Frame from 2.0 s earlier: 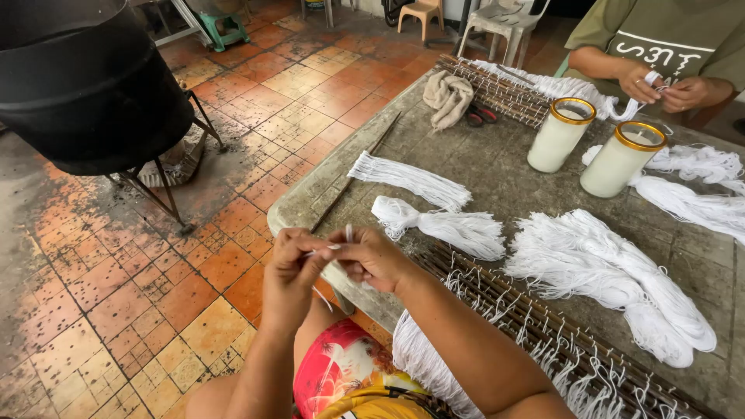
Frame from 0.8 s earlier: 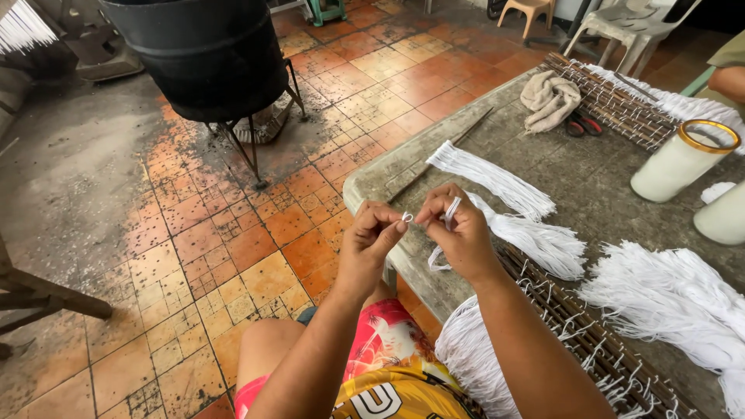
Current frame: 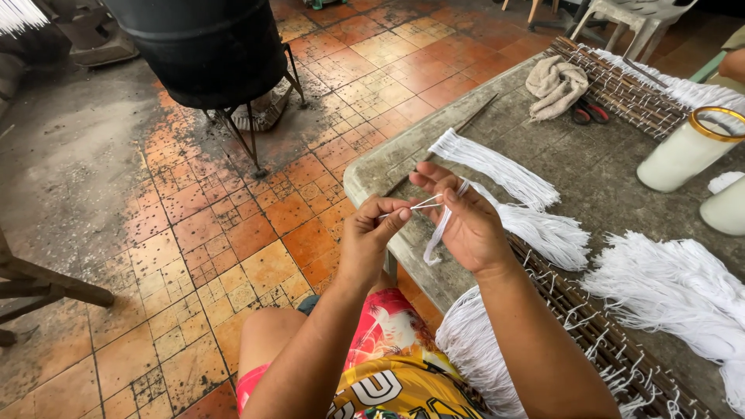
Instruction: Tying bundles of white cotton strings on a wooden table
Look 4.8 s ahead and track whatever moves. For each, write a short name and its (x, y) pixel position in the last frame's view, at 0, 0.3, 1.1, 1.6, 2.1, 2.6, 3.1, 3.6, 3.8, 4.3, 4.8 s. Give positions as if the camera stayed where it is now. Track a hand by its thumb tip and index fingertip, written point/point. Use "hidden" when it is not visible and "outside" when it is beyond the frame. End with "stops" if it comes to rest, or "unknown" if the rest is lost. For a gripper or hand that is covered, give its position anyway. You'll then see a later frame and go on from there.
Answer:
small bunch of looped white strings: (442, 223) (424, 243) (583, 190) (552, 195) (479, 256) (461, 231) (485, 218) (496, 213) (499, 214) (502, 211) (503, 209)
tied bundle of white strings: (530, 227) (530, 227) (507, 217) (492, 217) (508, 213) stops
single white string: hidden hidden hidden (406, 171) (378, 162) (296, 234) (422, 188) (409, 214) (418, 213) (440, 206) (433, 219)
left hand: (412, 208)/(411, 202) (410, 199)/(410, 194) (460, 216)/(463, 208) (384, 153)/(382, 156) (327, 139)/(328, 145) (394, 208)/(397, 203) (414, 195)/(412, 188) (385, 208)/(385, 203) (405, 205)/(404, 201) (422, 210)/(415, 210) (411, 217)/(407, 214)
right hand: (447, 192)/(441, 202) (404, 258)/(388, 194) (603, 161)/(629, 139) (582, 154)/(607, 126) (449, 212)/(469, 179) (433, 215)/(428, 191) (495, 168)/(492, 171) (529, 163)/(526, 164) (528, 164)/(525, 166) (548, 168)/(546, 177) (546, 171)/(546, 182)

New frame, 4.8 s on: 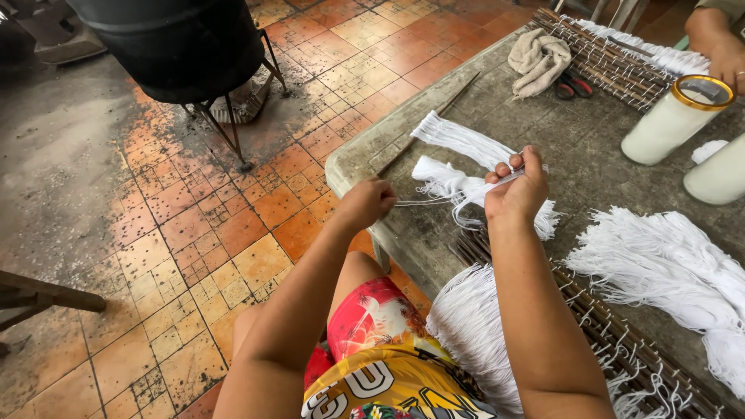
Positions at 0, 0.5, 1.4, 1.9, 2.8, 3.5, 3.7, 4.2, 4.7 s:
small bunch of looped white strings: (487, 189) (527, 168) (429, 184) (405, 257) (425, 191) (402, 224) (458, 173) (488, 174) (467, 195)
single white string: (417, 203) (421, 186) (379, 215) (409, 213) (387, 188) (394, 197) hidden hidden hidden
left hand: (395, 202)/(391, 199) (389, 206)/(384, 197) (393, 201)/(396, 189) (403, 211)/(403, 200) (385, 192)/(383, 191) (396, 189)/(394, 189) (415, 206)/(413, 208) (421, 185)/(420, 181) (412, 164)/(416, 163)
right hand: (529, 146)/(529, 158) (541, 131)/(544, 138) (394, 192)/(391, 188) (390, 200)/(396, 209) (396, 191)/(390, 184) (384, 247)/(379, 241) (427, 168)/(482, 100) (528, 135)/(517, 132) (514, 161)/(500, 171)

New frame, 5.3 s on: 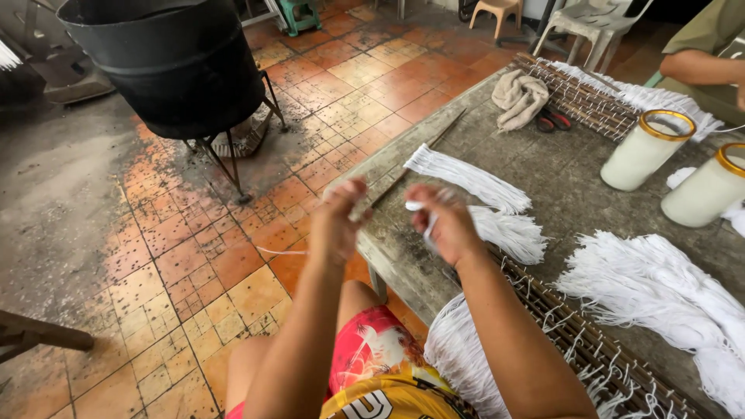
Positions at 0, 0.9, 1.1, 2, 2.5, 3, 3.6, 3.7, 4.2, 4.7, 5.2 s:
small bunch of looped white strings: (432, 223) (458, 218) (462, 216) (463, 222) (473, 214) (466, 224) (405, 228) (412, 225) (421, 221) (422, 271) (443, 206)
single white string: (291, 251) (385, 210) (385, 215) (420, 253) (417, 250) (373, 218) (388, 280) (397, 275) (379, 271) (424, 246) (409, 209)
left hand: (352, 182)/(352, 185) (361, 219)/(359, 220) (363, 224)/(360, 223) (398, 273)/(395, 267) (385, 275)/(379, 274) (310, 245)/(311, 245) (362, 229)/(386, 211) (386, 232)/(395, 211) (377, 243)/(381, 237) (415, 240)/(421, 234) (402, 213)/(400, 210)
right hand: (418, 191)/(414, 188) (488, 172)/(479, 176) (497, 174)/(489, 177) (511, 182)/(505, 185) (504, 174)/(503, 184) (465, 179)/(471, 180) (383, 245)/(382, 240) (387, 241)/(392, 234) (389, 234)/(392, 238) (397, 225)/(399, 231) (415, 209)/(411, 209)

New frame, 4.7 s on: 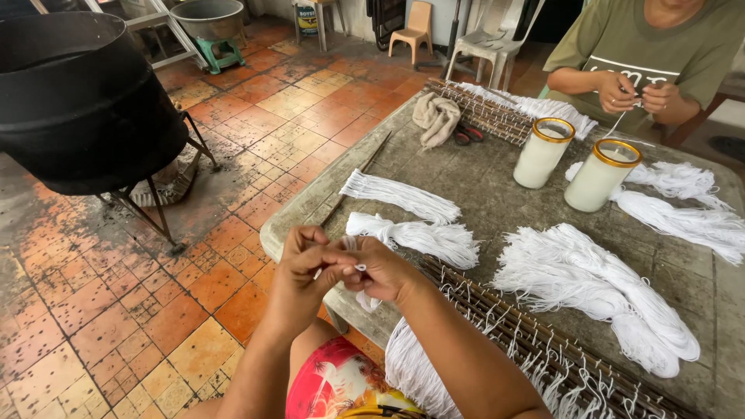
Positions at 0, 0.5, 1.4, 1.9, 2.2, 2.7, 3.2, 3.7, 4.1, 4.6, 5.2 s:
small bunch of looped white strings: (361, 291) (369, 228) (370, 229) (361, 252) (359, 238) (450, 200) (396, 247) (391, 235) (358, 245) (376, 247) (391, 239)
tied bundle of white strings: (410, 235) (410, 235) (410, 235) (410, 235) (410, 235) (410, 235) (415, 240) (414, 244) (363, 248) stops
single white string: (359, 268) (339, 235) (332, 235) (341, 237) hidden hidden hidden hidden hidden hidden hidden
single white string: hidden hidden hidden hidden hidden hidden hidden (89, 270) (327, 259) (327, 230) (339, 246)
left hand: (348, 263)/(353, 257) (332, 240)/(330, 237) (334, 241)/(332, 241) (336, 238)/(335, 234) (360, 239)/(363, 237) (356, 247)/(354, 247) (362, 234)/(358, 234) (120, 211)/(134, 218) (319, 231)/(324, 235) (321, 246)/(323, 236) (320, 266)/(320, 266)
right hand: (331, 252)/(334, 257) (344, 234)/(340, 235) (336, 236)/(336, 234) (363, 217)/(357, 232) (347, 239)/(345, 217) (452, 171)/(474, 156) (421, 209)/(411, 225) (410, 197)/(400, 202) (330, 253)/(327, 239) (364, 214)/(364, 217) (407, 196)/(406, 203)

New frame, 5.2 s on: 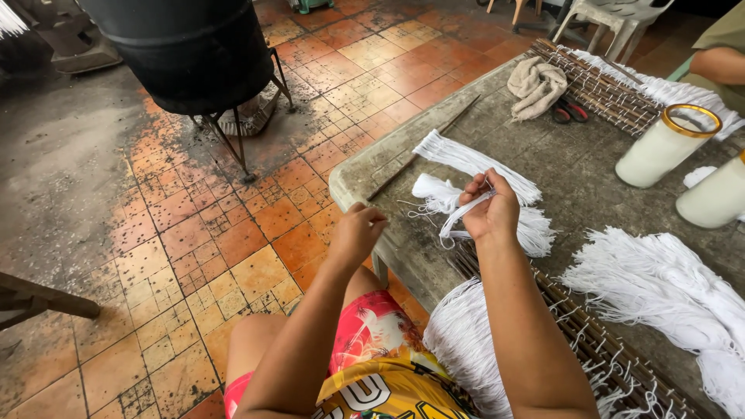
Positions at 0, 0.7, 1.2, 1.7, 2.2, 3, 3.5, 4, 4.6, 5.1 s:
small bunch of looped white strings: (462, 211) (470, 216) (465, 218) (461, 215) (452, 217) (406, 202) (418, 197) (413, 228) (425, 203) (434, 198)
single white string: (407, 206) (413, 218) (417, 222) (412, 220) (407, 221) (376, 210) (362, 251) (395, 218) (392, 196) (400, 206)
left hand: (385, 222)/(385, 222) (397, 227)/(397, 227) (403, 208)/(402, 205) (387, 231)/(381, 232) (384, 238)/(380, 227) (383, 199)/(398, 193) (383, 212)/(382, 210) (401, 221)/(399, 211) (383, 196)/(380, 190) (396, 212)/(395, 209)
right hand: (490, 168)/(487, 175) (511, 177)/(509, 191) (508, 176)/(507, 192) (493, 165)/(495, 175) (480, 162)/(483, 168) (381, 216)/(381, 211) (384, 204)/(384, 202) (399, 201)/(393, 210) (400, 205)/(399, 200) (405, 197)/(402, 197)

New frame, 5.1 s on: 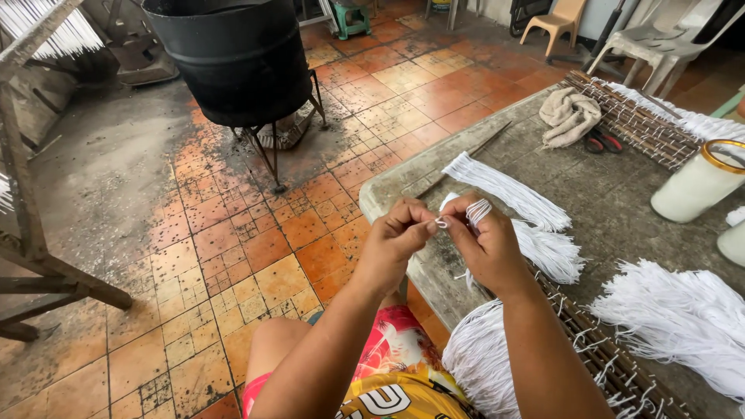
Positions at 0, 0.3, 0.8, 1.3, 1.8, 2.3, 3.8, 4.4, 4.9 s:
small bunch of looped white strings: (476, 216) (480, 222) (467, 241) (463, 243) (440, 240) (644, 200) (473, 214) (482, 251) (486, 253)
single white string: hidden hidden hidden hidden hidden hidden (382, 253) (438, 242) (466, 213)
left hand: (437, 228)/(436, 225) (437, 221)/(433, 217) (438, 221)/(437, 216) (441, 226)/(438, 218) (437, 245)/(439, 245) (437, 241)/(435, 243) (395, 221)/(392, 220) (467, 226)/(464, 212) (465, 216)/(461, 210)
right hand: (447, 214)/(444, 214) (444, 223)/(444, 219) (476, 209)/(469, 220) (469, 218)/(461, 227) (415, 233)/(428, 172) (640, 170)/(705, 142) (447, 203)/(445, 195) (462, 211)/(466, 210) (475, 207)/(473, 204)

